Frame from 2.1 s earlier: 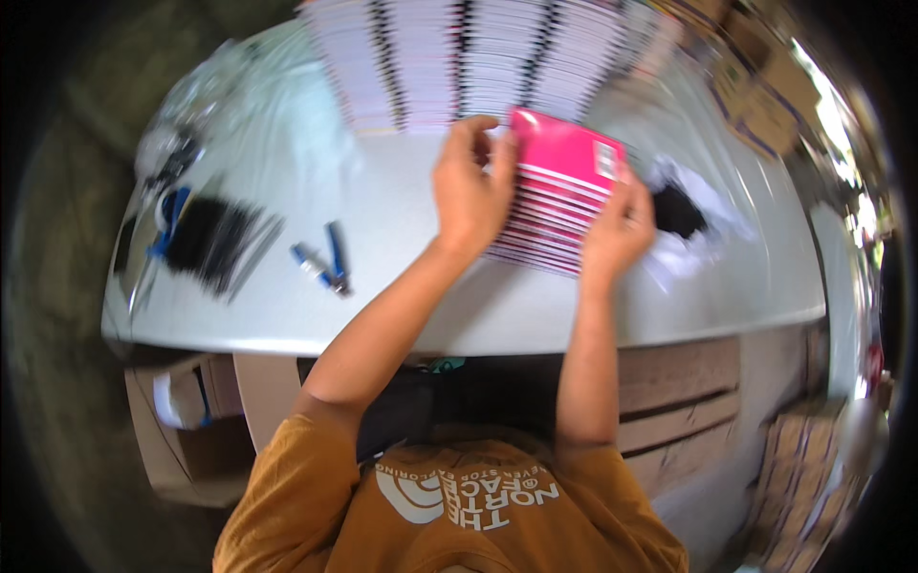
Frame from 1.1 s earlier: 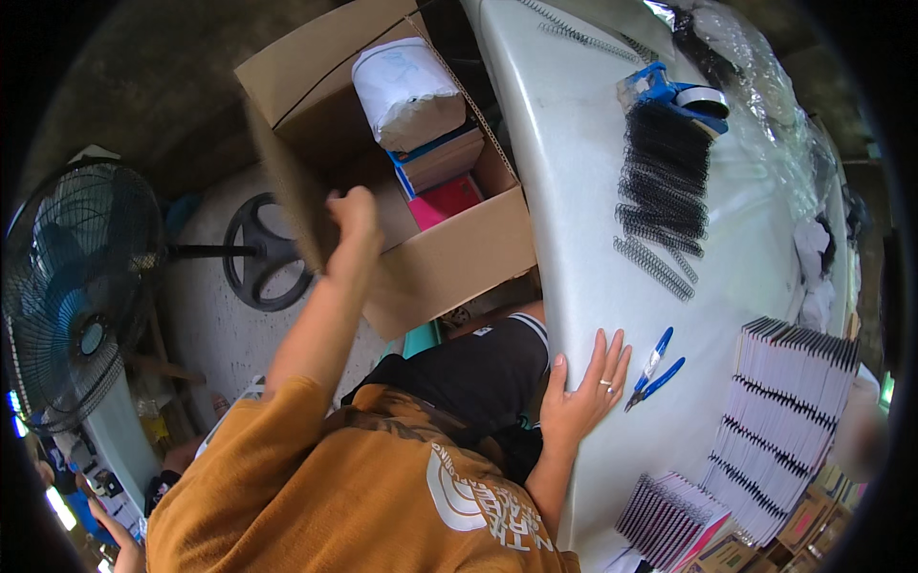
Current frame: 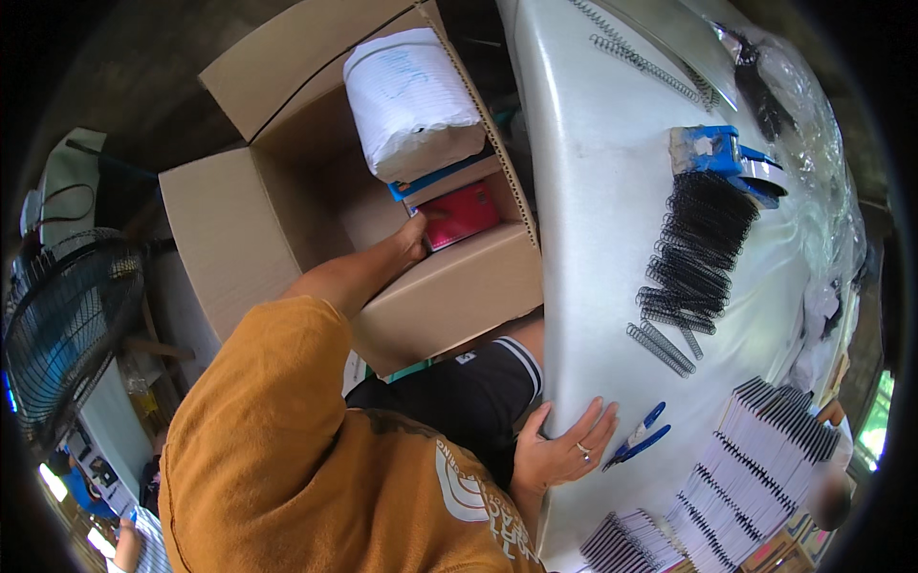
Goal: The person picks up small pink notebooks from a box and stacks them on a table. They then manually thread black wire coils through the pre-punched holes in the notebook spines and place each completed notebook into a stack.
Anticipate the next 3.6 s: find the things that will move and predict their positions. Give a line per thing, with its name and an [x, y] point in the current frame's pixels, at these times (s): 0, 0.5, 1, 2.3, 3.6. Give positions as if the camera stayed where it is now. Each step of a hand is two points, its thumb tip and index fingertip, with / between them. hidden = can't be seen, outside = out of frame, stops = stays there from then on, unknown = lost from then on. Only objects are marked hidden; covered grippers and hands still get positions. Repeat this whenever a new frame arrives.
stack of unbound pink notebooks: [459, 216] [459, 216] [422, 232] [400, 355] [626, 486]
left hand: [448, 214]/[451, 211] [453, 215]/[455, 212] [403, 234]/[410, 232] [345, 311]/[360, 266] [441, 214]/[437, 215]
right hand: [557, 407]/[602, 400] [557, 405]/[603, 398] [554, 407]/[597, 398] [535, 438]/[609, 400] [640, 480]/[641, 437]

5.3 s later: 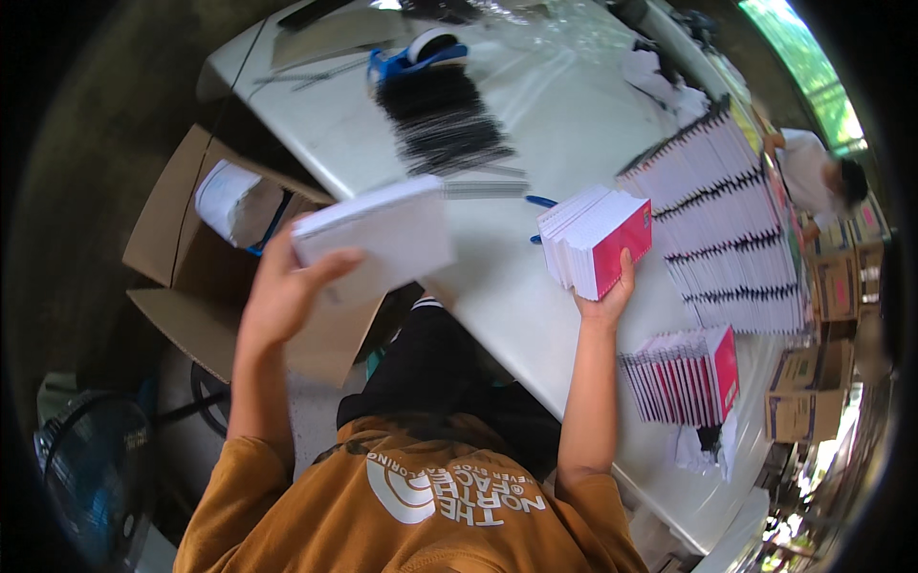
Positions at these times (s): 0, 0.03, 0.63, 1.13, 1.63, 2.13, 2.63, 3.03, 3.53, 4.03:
stack of unbound pink notebooks: [597, 241] [605, 243] [661, 348] [623, 271] [594, 264] stops
white punched paper pad: [376, 238] [411, 241] [595, 286] [550, 278] stops
left hand: [354, 253]/[344, 234] [390, 250]/[380, 231] [587, 292]/[570, 269] [518, 225]/[499, 212] [261, 275]/[261, 274] [306, 285]/[307, 289] [322, 291]/[306, 287] [325, 287]/[310, 285] [317, 286]/[307, 294] [307, 294]/[302, 295]
right hand: [630, 254]/[610, 229] [639, 257]/[618, 229] [682, 349]/[656, 303] [652, 282]/[630, 239] [619, 251]/[625, 199] [423, 292]/[419, 243] [427, 288]/[423, 250] stops

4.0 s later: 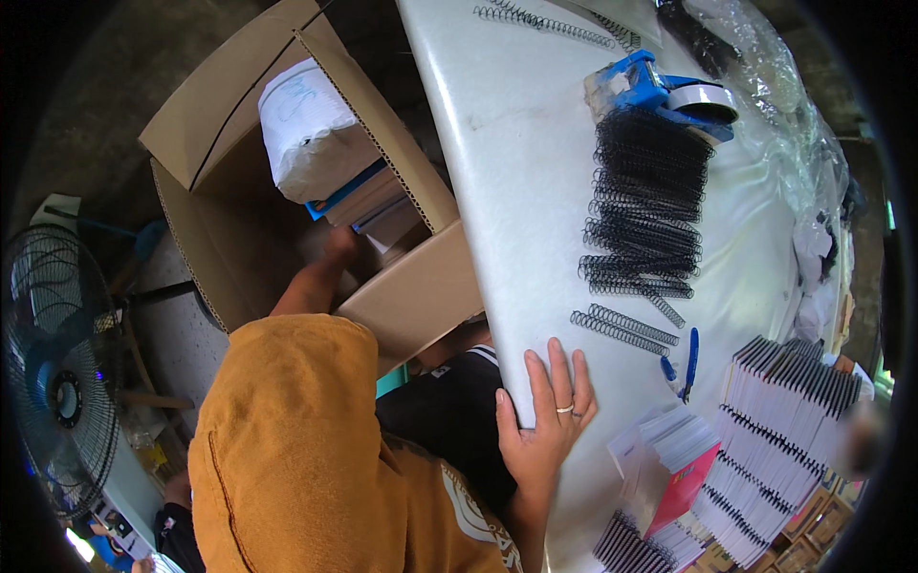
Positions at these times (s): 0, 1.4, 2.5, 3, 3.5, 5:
white paper slip: hidden hidden hidden hidden [352, 308] [690, 485]
left hand: [356, 236]/[350, 232] [351, 245]/[349, 243] [340, 239]/[328, 230] [328, 244]/[325, 233] [326, 246]/[343, 237] [696, 441]/[730, 443]
right hand: [504, 391]/[525, 356] [506, 393]/[528, 358] [497, 386]/[523, 345] [497, 387]/[524, 350] [528, 415]/[547, 402] [605, 407]/[648, 394]

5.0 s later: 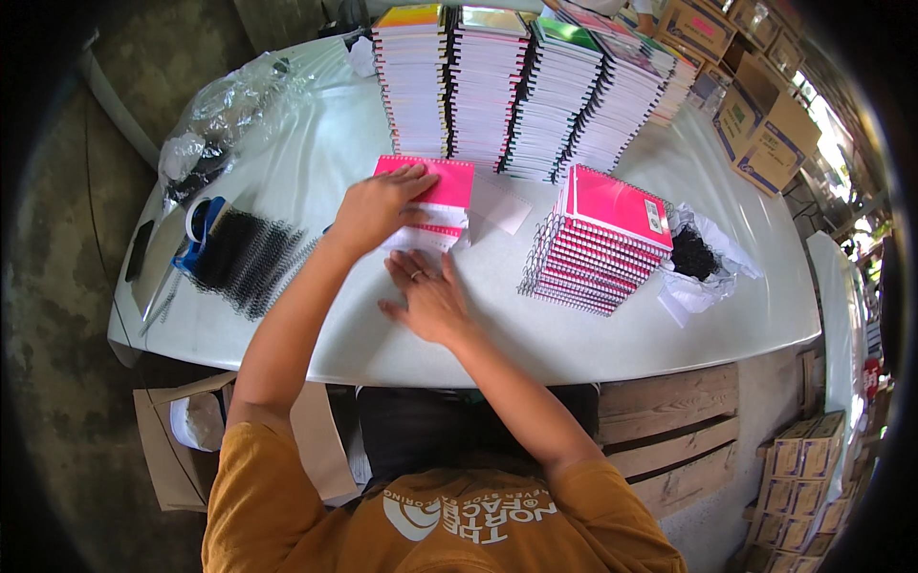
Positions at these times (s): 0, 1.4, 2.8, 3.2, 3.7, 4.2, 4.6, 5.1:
small pink notebook: [427, 180] [477, 322] [464, 348] [460, 357] [456, 365] [451, 382] [442, 346] [459, 356]
black wire coil: hidden [322, 277] [412, 327] [376, 318] [385, 311] [376, 337] [432, 336] [425, 346]
left hand: [421, 218]/[431, 175] [341, 275]/[343, 270] [401, 348]/[412, 307] [444, 416]/[423, 351] [458, 414]/[437, 351] [461, 407]/[427, 337] [476, 435]/[470, 379] [477, 369]/[485, 348]
right hand: [385, 307]/[394, 264] [488, 333]/[482, 309] [472, 355]/[463, 332] [472, 367]/[461, 345] [456, 372]/[445, 349] [449, 380]/[442, 354] [450, 372]/[444, 344] [446, 372]/[440, 352]

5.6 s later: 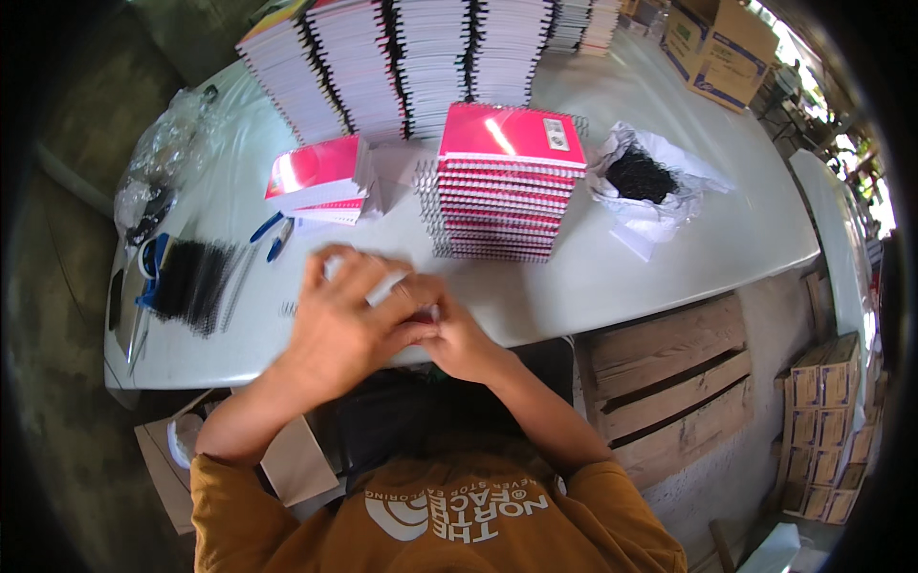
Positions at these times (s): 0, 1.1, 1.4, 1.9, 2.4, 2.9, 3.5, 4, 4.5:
small pink notebook: [416, 312] [504, 135] stops
black wire coil: [361, 308] [497, 163] stops
small pink notebook: hidden [315, 163] [332, 156] [327, 156] [326, 157] [389, 280] [399, 290] stops
black wire coil: hidden hidden hidden hidden hidden hidden [237, 269] [319, 293] [312, 279]
left hand: [415, 308]/[408, 286] [334, 182]/[329, 147] [319, 184]/[330, 162] [316, 175]/[327, 152] [319, 178]/[329, 153] [358, 284]/[356, 261] [257, 277]/[244, 265] [330, 289]/[330, 297] [334, 282]/[331, 281]
right hand: [410, 326]/[412, 289] [554, 240]/[576, 216] [410, 294]/[405, 269] [403, 292]/[398, 278] [402, 291]/[397, 278] [438, 252]/[410, 245] [407, 302]/[396, 274] [412, 294]/[402, 272] [412, 299]/[399, 281]

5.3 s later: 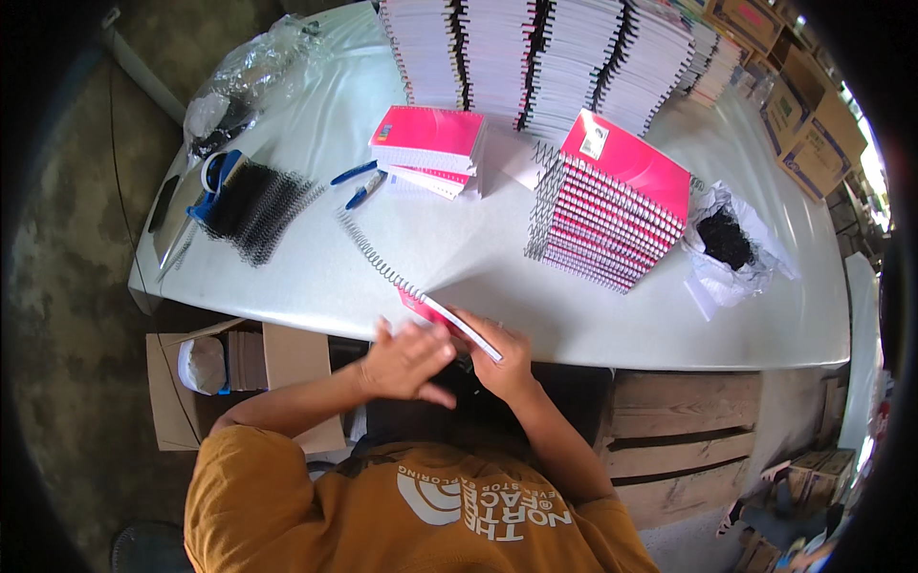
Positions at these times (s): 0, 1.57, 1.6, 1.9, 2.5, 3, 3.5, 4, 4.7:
small pink notebook: [449, 322] [446, 303] [446, 304] [442, 297] [636, 187] [644, 161] stops
black wire coil: [380, 258] [438, 290] [439, 291] [437, 287] [664, 154] [652, 137] stops
left hand: [443, 384]/[418, 298] [477, 363]/[481, 314] [479, 354]/[484, 311] [473, 334]/[484, 314] [629, 196]/[589, 128] [600, 125]/[572, 116] [585, 116]/[560, 133] [436, 154]/[452, 131] [431, 149]/[450, 125]
right hand: [461, 331]/[454, 305] [452, 321]/[501, 255] [453, 320]/[503, 254] [457, 319]/[501, 249] [679, 231]/[704, 188] [699, 198]/[702, 183] [675, 178]/[687, 185] [618, 273]/[633, 259] [486, 293]/[487, 270]

